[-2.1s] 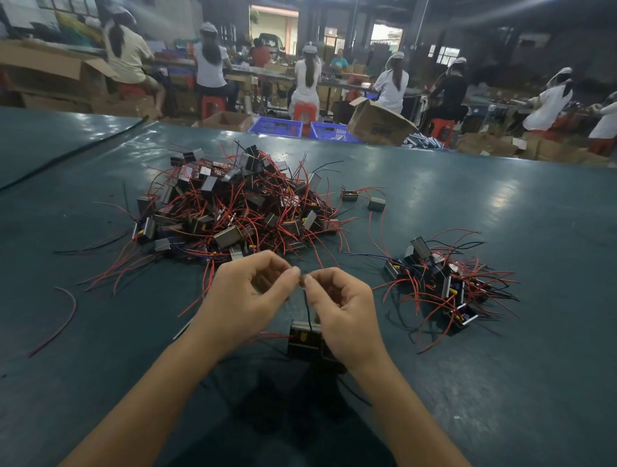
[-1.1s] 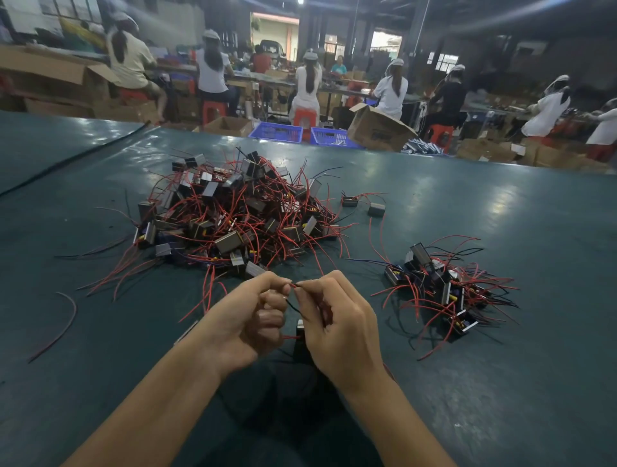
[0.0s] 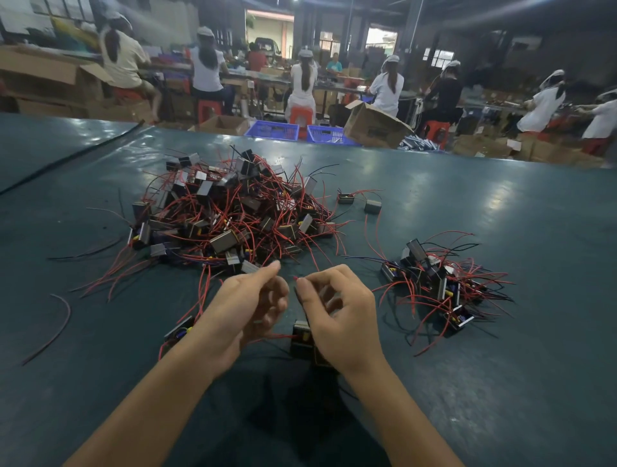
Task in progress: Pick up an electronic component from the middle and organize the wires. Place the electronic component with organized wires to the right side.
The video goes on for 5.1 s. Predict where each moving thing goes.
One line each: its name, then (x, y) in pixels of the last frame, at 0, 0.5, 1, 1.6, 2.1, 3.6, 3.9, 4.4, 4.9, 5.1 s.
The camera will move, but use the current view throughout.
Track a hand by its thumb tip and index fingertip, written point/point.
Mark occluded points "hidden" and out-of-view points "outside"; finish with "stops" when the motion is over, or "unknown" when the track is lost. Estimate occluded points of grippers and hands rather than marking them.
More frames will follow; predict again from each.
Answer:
black open-case module with red and black wires: (302, 338) (340, 304) (425, 263) (429, 265) (363, 259) (302, 319) (287, 306) (275, 339) stops
black open-case module with red and black wires: (322, 360) (354, 325) hidden hidden (370, 291) (287, 347) (316, 345) stops
left hand: (284, 261)/(288, 293) (293, 253)/(299, 290) (281, 252)/(290, 285) (274, 252)/(289, 284) (299, 263)/(294, 268) (300, 283)/(299, 296) (277, 267)/(278, 269) (300, 277)/(307, 285) (304, 284)/(307, 283) (305, 281)/(309, 283)
right hand: (301, 278)/(302, 289) (361, 244)/(356, 252) (461, 214)/(458, 219) (451, 229)/(455, 226) (387, 205)/(391, 195) (335, 266)/(344, 259) (359, 262)/(364, 256) (344, 267)/(342, 262) (341, 267)/(339, 259) (326, 272)/(327, 260)

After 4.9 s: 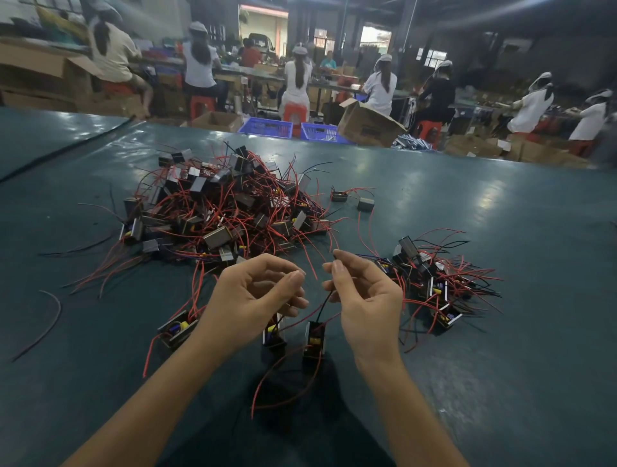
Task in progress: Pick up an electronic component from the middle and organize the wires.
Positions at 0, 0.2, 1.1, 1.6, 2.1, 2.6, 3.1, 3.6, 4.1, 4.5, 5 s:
black open-case module with red and black wires: (273, 334) (274, 333) (290, 327) (293, 328) (298, 328) (299, 329) (302, 329) (300, 325) (303, 327) stops
left hand: (298, 278)/(301, 278) (299, 275)/(302, 278) (295, 276)/(300, 273) (298, 282)/(298, 277) (291, 279)/(292, 281) (292, 282)/(289, 281) (297, 287)/(293, 284) (303, 289)/(297, 289) (299, 282)/(292, 283) (275, 266)/(275, 287) (304, 288)/(303, 288)
right hand: (334, 263)/(333, 254) (319, 267)/(321, 255) (304, 277)/(301, 278) (302, 280)/(298, 281) (299, 280)/(298, 282) (301, 282)/(298, 282) (305, 285)/(300, 298) (301, 282)/(296, 288) (299, 282)/(297, 288) (310, 275)/(306, 283) (307, 277)/(302, 284)

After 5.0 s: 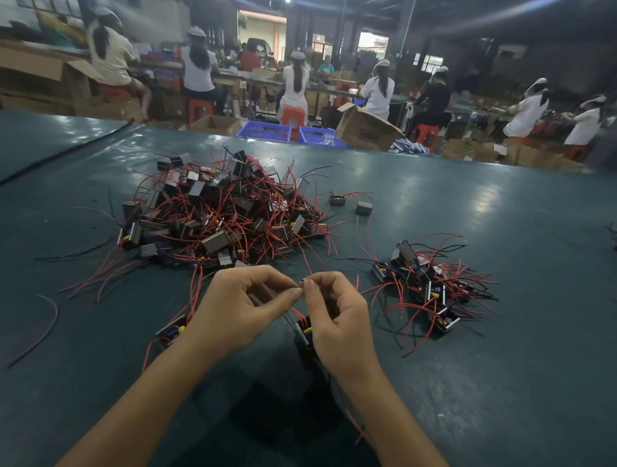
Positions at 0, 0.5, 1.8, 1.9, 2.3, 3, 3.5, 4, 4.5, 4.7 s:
black open-case module with red and black wires: (305, 332) (308, 330) (303, 339) (305, 341) (306, 343) (303, 346) (308, 344) (300, 344) (303, 347) (302, 349)
left hand: (303, 293)/(302, 292) (291, 277)/(292, 277) (293, 281)/(293, 300) (295, 281)/(294, 290) (300, 285)/(301, 281) (294, 277)/(292, 294) (303, 286)/(303, 275) (289, 284)/(280, 296) (293, 292)/(284, 302) (293, 279)/(288, 300)
right hand: (305, 281)/(301, 288) (306, 281)/(302, 289) (294, 290)/(291, 303) (298, 288)/(291, 300) (304, 283)/(294, 293) (302, 288)/(298, 289) (304, 284)/(295, 294) (292, 292)/(292, 297) (297, 290)/(296, 289) (299, 289)/(296, 290)

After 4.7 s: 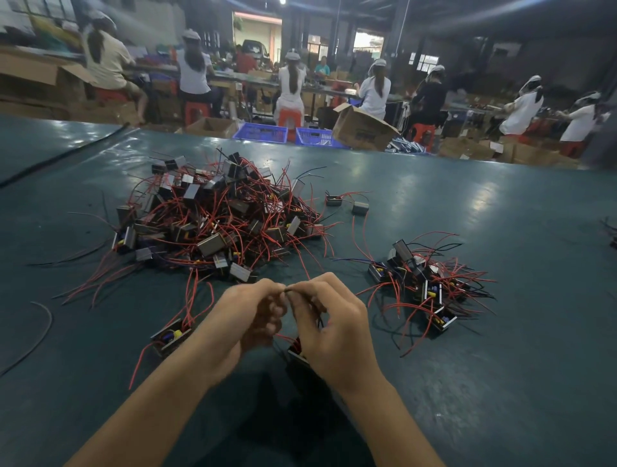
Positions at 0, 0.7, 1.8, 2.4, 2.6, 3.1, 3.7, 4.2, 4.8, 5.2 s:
black open-case module with red and black wires: (297, 351) (296, 349) (268, 347) (278, 336) (288, 337) (286, 328) (286, 321) stops
black open-case module with red and black wires: hidden hidden (303, 343) (313, 339) (318, 338) (328, 339) stops
black open-case module with red and black wires: hidden hidden (275, 235) (275, 235) (275, 235) (275, 235) (275, 235) (264, 230) (259, 175) (291, 248)
left hand: (288, 280)/(282, 302) (284, 280)/(283, 302) (242, 291)/(223, 306) (306, 345)/(295, 321) (294, 322)/(284, 328) (294, 336)/(292, 315) (296, 310)/(290, 294) (267, 240)/(264, 211) (272, 185)/(260, 167) (292, 233)/(285, 232)
right hand: (294, 291)/(290, 291) (291, 292)/(288, 294) (303, 295)/(303, 284) (320, 288)/(324, 276) (332, 283)/(334, 271) (342, 275)/(347, 257) (332, 287)/(340, 257) (331, 284)/(322, 268) (329, 277)/(322, 267) (330, 273)/(318, 280)

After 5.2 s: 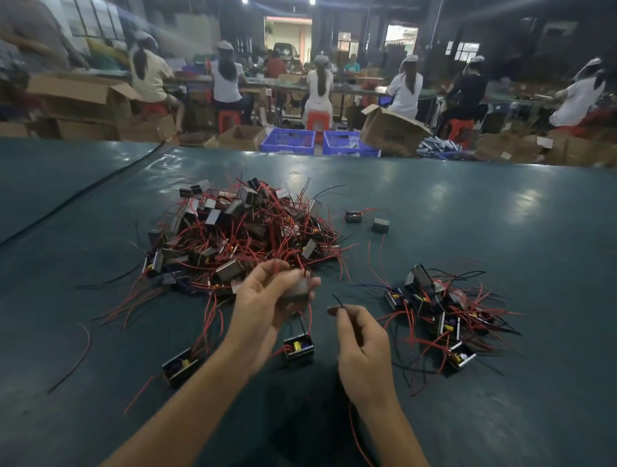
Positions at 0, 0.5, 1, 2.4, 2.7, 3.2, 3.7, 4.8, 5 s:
black open-case module with red and black wires: (296, 289) hidden hidden (307, 374) (303, 370) (303, 374) (309, 378) stops
left hand: (297, 273)/(292, 270) (310, 340)/(317, 325) (310, 343)/(318, 330) (311, 333)/(311, 334) (310, 332)/(308, 333) (306, 332)/(308, 325) (304, 330)/(305, 325) (301, 326)/(307, 339) (298, 325)/(302, 345)
right hand: (337, 310)/(324, 317) (330, 310)/(325, 317) (323, 312)/(317, 321) (318, 328)/(313, 329) (316, 325)/(312, 331) (315, 330)/(309, 333) (317, 329)/(311, 335) (307, 329)/(301, 336) (305, 331)/(300, 338)

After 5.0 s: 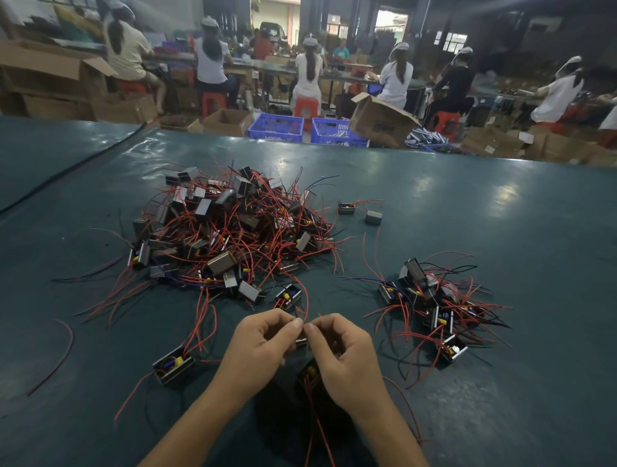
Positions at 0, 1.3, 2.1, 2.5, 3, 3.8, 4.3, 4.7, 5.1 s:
black open-case module with red and black wires: (309, 375) (310, 377) (307, 371) (316, 383) stops
left hand: (298, 320)/(303, 340) (303, 326)/(303, 332) (306, 324)/(300, 326) (306, 321)/(307, 320) (297, 312)/(300, 312) (304, 321)/(303, 321) (301, 323)/(292, 326) (300, 325)/(291, 327) (310, 328)/(313, 325)
right hand: (304, 326)/(301, 334) (305, 331)/(301, 335) (314, 321)/(310, 329) (315, 318)/(310, 325) (314, 316)/(309, 322) (307, 323)/(301, 328) (307, 325)/(300, 331) (305, 325)/(299, 332) (314, 319)/(309, 326)

